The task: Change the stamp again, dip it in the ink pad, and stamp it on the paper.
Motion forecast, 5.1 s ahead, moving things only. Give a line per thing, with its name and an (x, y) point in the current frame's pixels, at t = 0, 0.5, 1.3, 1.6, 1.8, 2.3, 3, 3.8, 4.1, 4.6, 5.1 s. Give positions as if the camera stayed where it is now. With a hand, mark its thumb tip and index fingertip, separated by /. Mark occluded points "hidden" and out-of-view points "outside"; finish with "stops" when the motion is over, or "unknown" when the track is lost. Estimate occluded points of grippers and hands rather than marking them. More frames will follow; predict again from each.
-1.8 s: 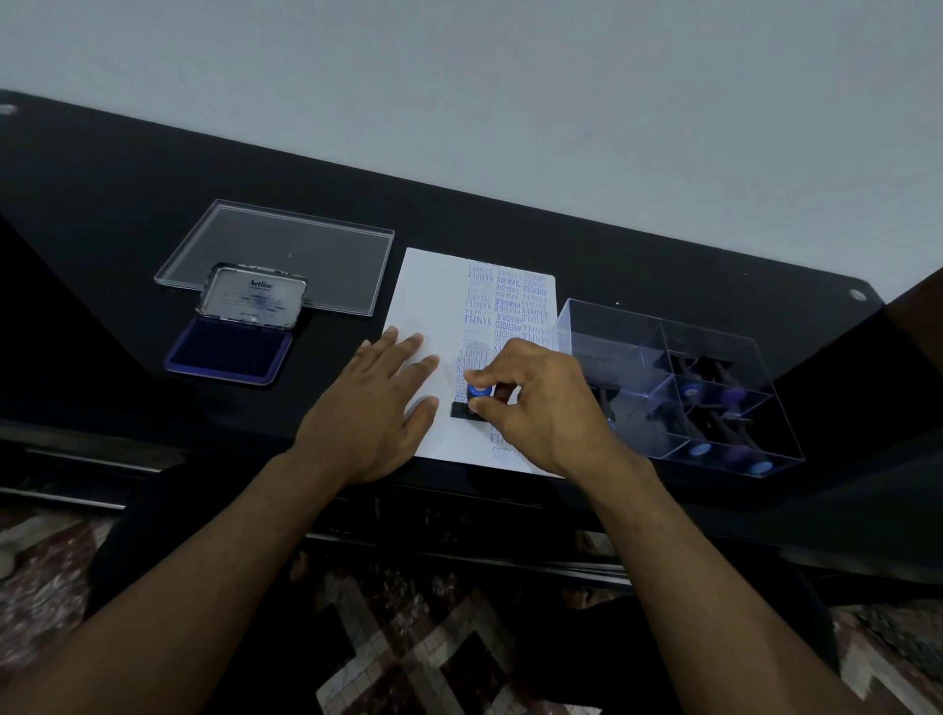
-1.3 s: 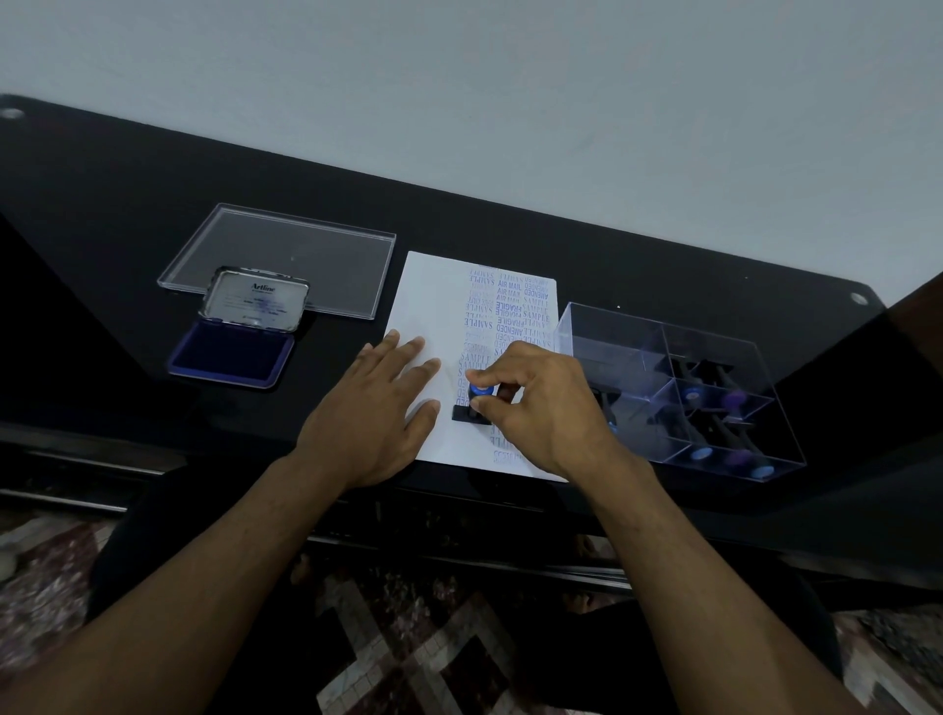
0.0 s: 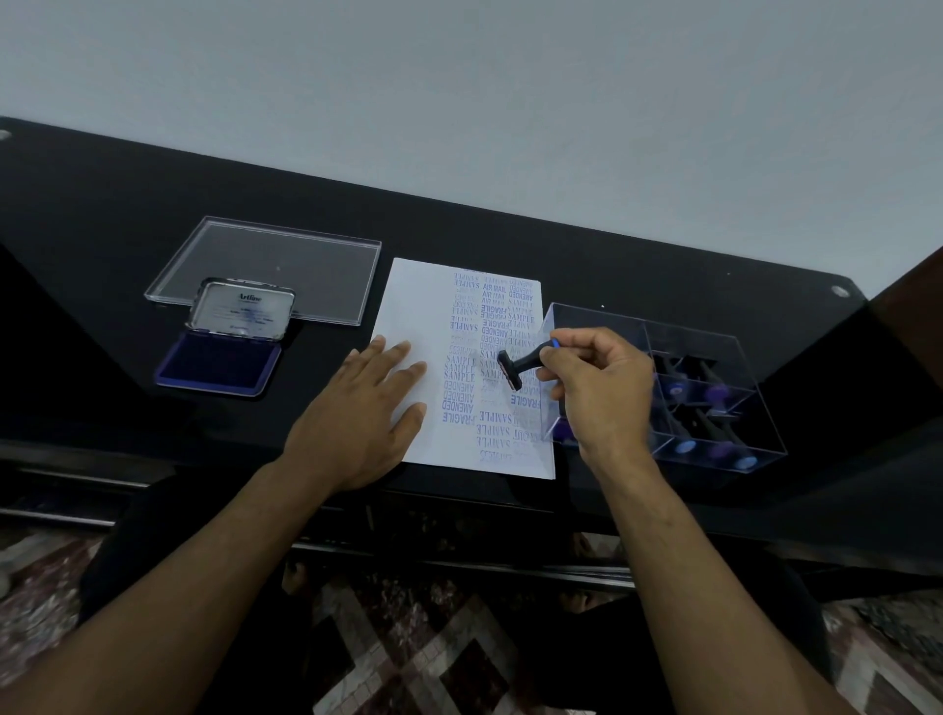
black rubber stamp with blue cap: (528, 361) (525, 363) (324, 334) (227, 327) (192, 329) (203, 340) (202, 341) (200, 342) (217, 331) (384, 355) (480, 400)
left hand: (418, 402)/(419, 360) (418, 402)/(420, 359) (259, 381)/(251, 336) (170, 383)/(163, 341) (148, 385)/(134, 346) (144, 392)/(136, 361) (143, 391)/(132, 357) (142, 393)/(132, 357) (142, 385)/(125, 340) (337, 384)/(321, 329) (422, 403)/(418, 353)
right hand: (549, 350)/(553, 336) (547, 351)/(549, 336) (335, 323)/(330, 298) (223, 315)/(216, 286) (186, 320)/(178, 298) (192, 331)/(186, 311) (192, 325)/(185, 308) (191, 332)/(187, 318) (213, 322)/(205, 297) (386, 346)/(379, 322) (481, 389)/(478, 362)

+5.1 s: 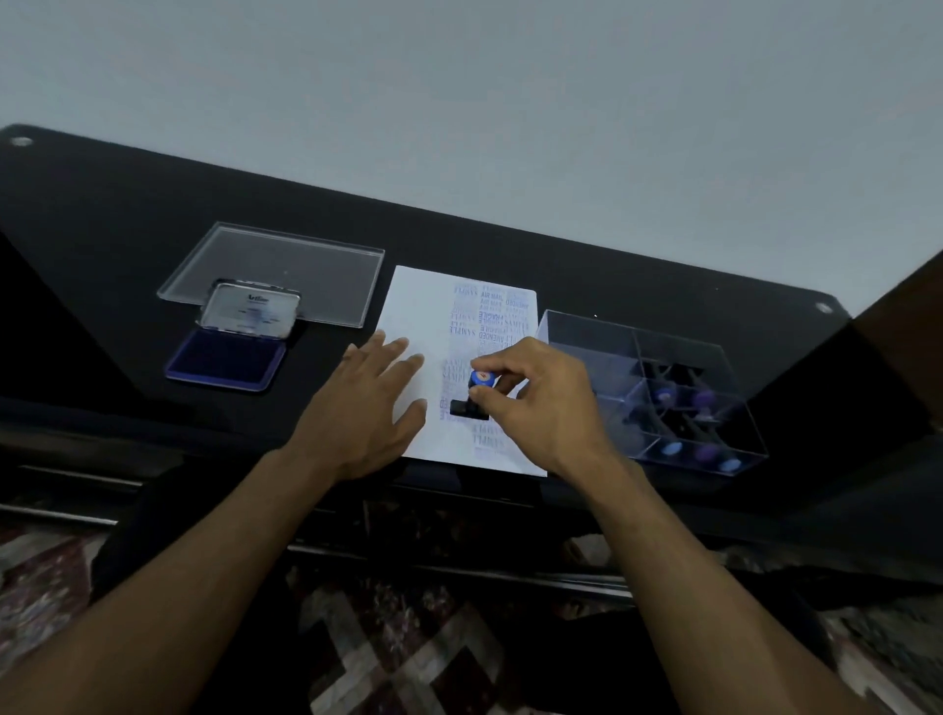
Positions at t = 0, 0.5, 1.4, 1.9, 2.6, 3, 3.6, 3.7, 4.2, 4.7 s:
black rubber stamp with blue cap: (476, 397) (465, 404) (457, 410) (457, 410) (457, 410) (458, 410) (467, 394) (491, 373) (510, 367) (507, 369)
right hand: (477, 386)/(475, 361) (466, 398)/(465, 375) (453, 404)/(455, 380) (452, 404)/(453, 379) (452, 403)/(453, 381) (451, 406)/(451, 383) (472, 386)/(475, 368) (501, 361)/(507, 346) (530, 354)/(536, 341) (529, 355)/(533, 342)

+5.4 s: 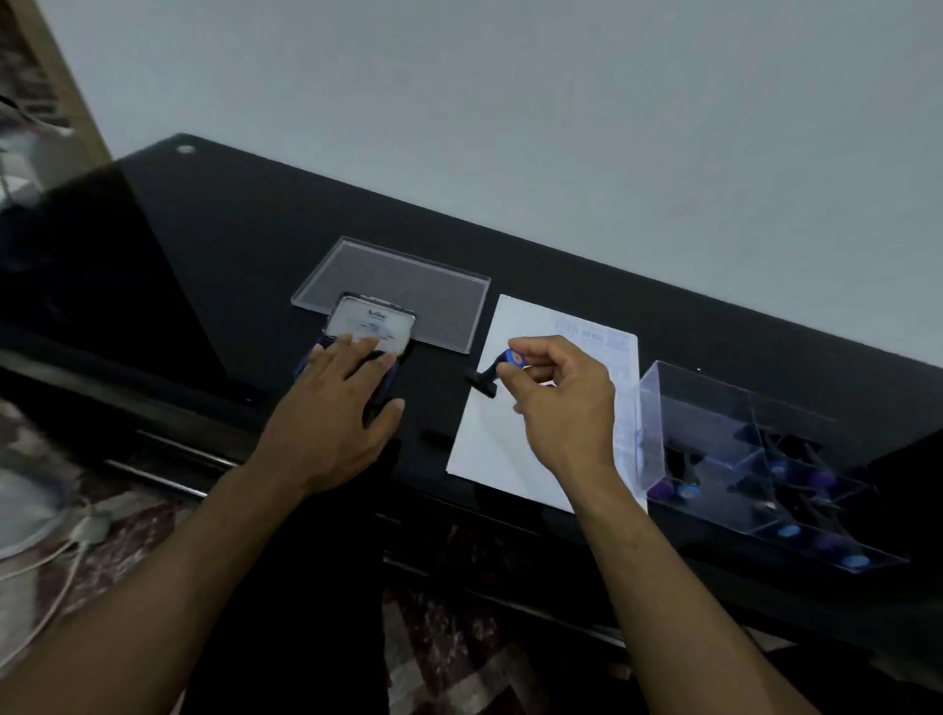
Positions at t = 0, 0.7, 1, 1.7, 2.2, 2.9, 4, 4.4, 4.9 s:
black rubber stamp with blue cap: (494, 373) (347, 346) (343, 345) (345, 349) (346, 351) (345, 351) (568, 435) (575, 462) (570, 467)
left hand: (400, 401)/(388, 355) (284, 381)/(271, 339) (283, 385)/(273, 346) (284, 383)/(273, 347) (285, 383)/(273, 347) (284, 383)/(274, 346) (516, 432)/(511, 379) (522, 444)/(518, 398) (520, 444)/(517, 399)
right hand: (506, 365)/(511, 347) (345, 337)/(341, 316) (341, 339)/(336, 321) (338, 337)/(333, 325) (339, 337)/(334, 327) (340, 336)/(335, 321) (573, 428)/(570, 397) (579, 454)/(576, 428) (572, 459)/(570, 434)

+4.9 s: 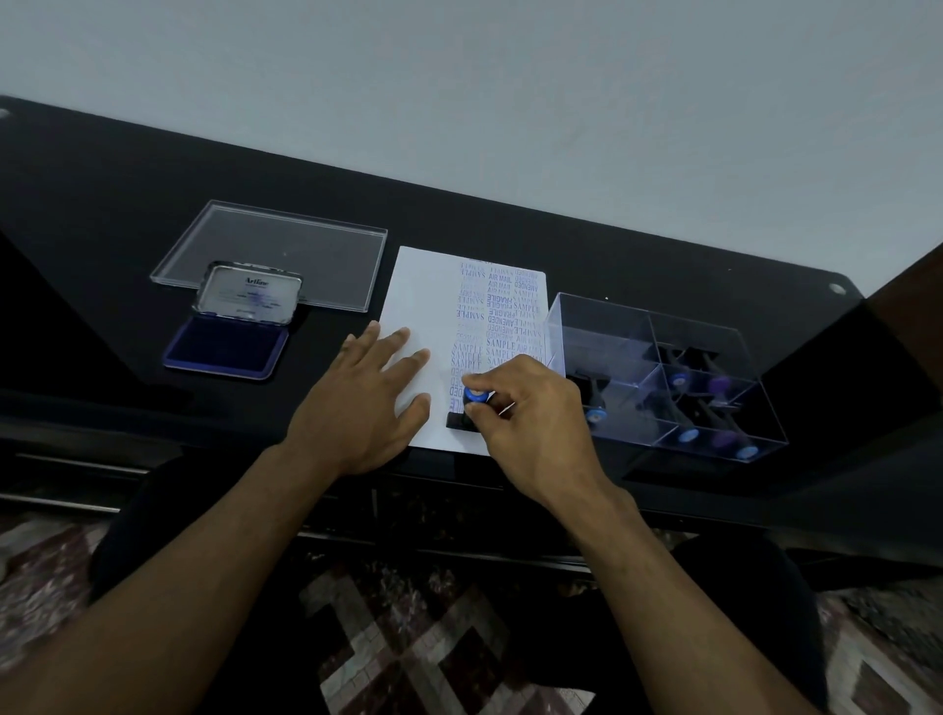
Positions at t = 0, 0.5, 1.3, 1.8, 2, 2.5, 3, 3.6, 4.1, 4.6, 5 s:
black rubber stamp with blue cap: (471, 410) (470, 412) (470, 412) (470, 412) (470, 411) (515, 369) (505, 383) (501, 380) (361, 332) (204, 314) (201, 318)
left hand: (424, 396)/(422, 351) (424, 396)/(422, 351) (424, 395)/(421, 352) (423, 395)/(422, 351) (424, 395)/(421, 352) (423, 395)/(422, 351) (423, 396)/(422, 352) (424, 391)/(422, 346) (281, 360)/(268, 310) (157, 362)/(135, 320) (155, 364)/(140, 325)
right hand: (473, 401)/(468, 376) (470, 403)/(466, 381) (468, 390)/(466, 376) (467, 399)/(465, 385) (467, 395)/(464, 382) (532, 352)/(529, 339) (518, 364)/(518, 349) (515, 361)/(515, 350) (363, 325)/(358, 304) (197, 304)/(192, 279) (191, 307)/(182, 288)

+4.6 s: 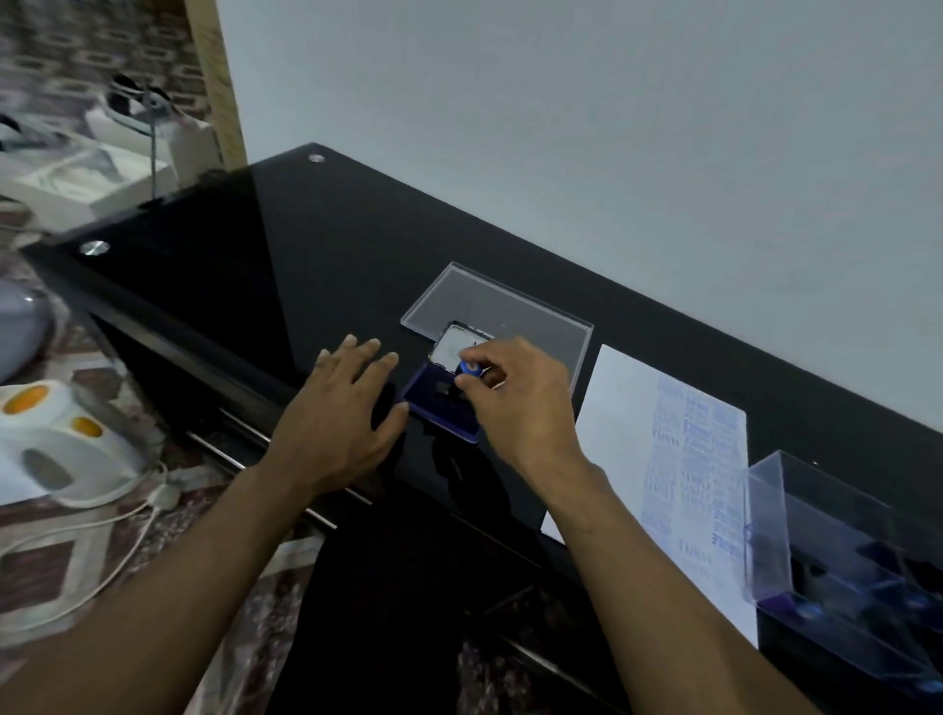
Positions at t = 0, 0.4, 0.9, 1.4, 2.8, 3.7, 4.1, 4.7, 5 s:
black rubber stamp with blue cap: (464, 380) (455, 380) (451, 382) (452, 381) (452, 382) (672, 527) (690, 563) (680, 572) (681, 573)
left hand: (404, 404)/(389, 357) (399, 403)/(387, 360) (398, 403)/(386, 365) (397, 403)/(385, 366) (398, 403)/(388, 363) (614, 501)/(611, 439) (627, 526)/(619, 468) stops
right hand: (464, 372)/(465, 348) (452, 369)/(449, 351) (446, 366)/(440, 357) (450, 362)/(442, 357) (454, 366)/(449, 354) (683, 518)/(681, 487) (697, 549)/(692, 523) (683, 558)/(682, 533) (682, 560)/(680, 538)

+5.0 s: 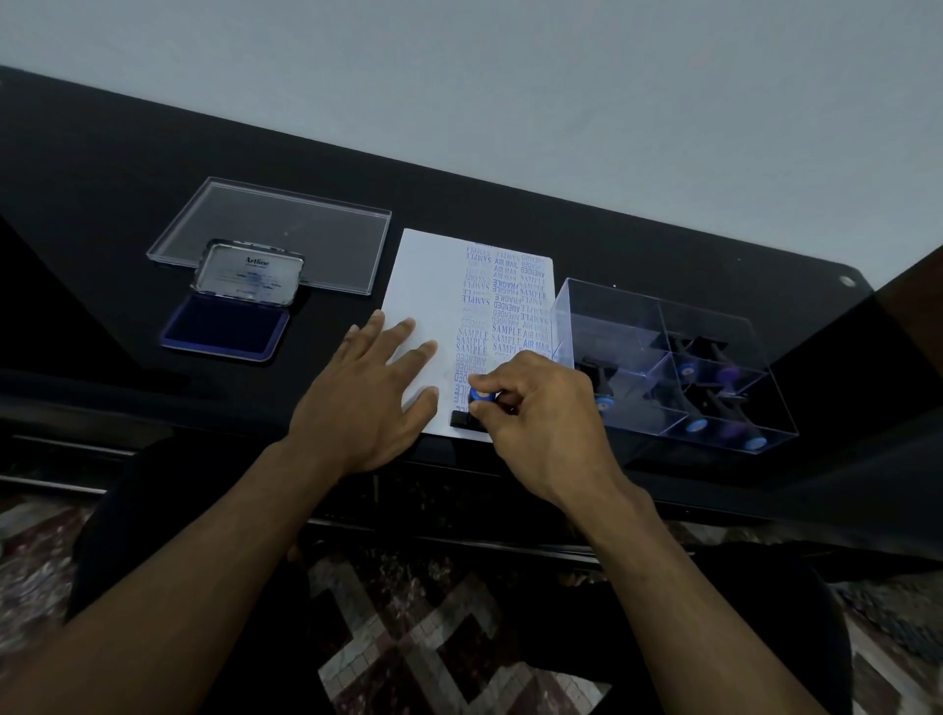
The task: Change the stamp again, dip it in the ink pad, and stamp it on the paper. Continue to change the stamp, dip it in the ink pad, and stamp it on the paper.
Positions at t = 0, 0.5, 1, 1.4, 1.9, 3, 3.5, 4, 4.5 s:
black rubber stamp with blue cap: (477, 408) (478, 410) (476, 412) (477, 412) (477, 411) (560, 359) (571, 357) (692, 357) (718, 335)
left hand: (431, 388)/(428, 343) (431, 388)/(427, 343) (431, 389)/(427, 344) (431, 389)/(426, 345) (430, 388)/(427, 343) (432, 388)/(429, 340) (448, 382)/(442, 334) (604, 364)/(593, 316) (628, 335)/(624, 289)
right hand: (476, 398)/(471, 379) (477, 397)/(472, 387) (479, 402)/(471, 395) (479, 401)/(471, 394) (478, 399)/(472, 393) (588, 350)/(588, 341) (599, 350)/(600, 337) (719, 352)/(724, 338) (737, 341)/(744, 326)

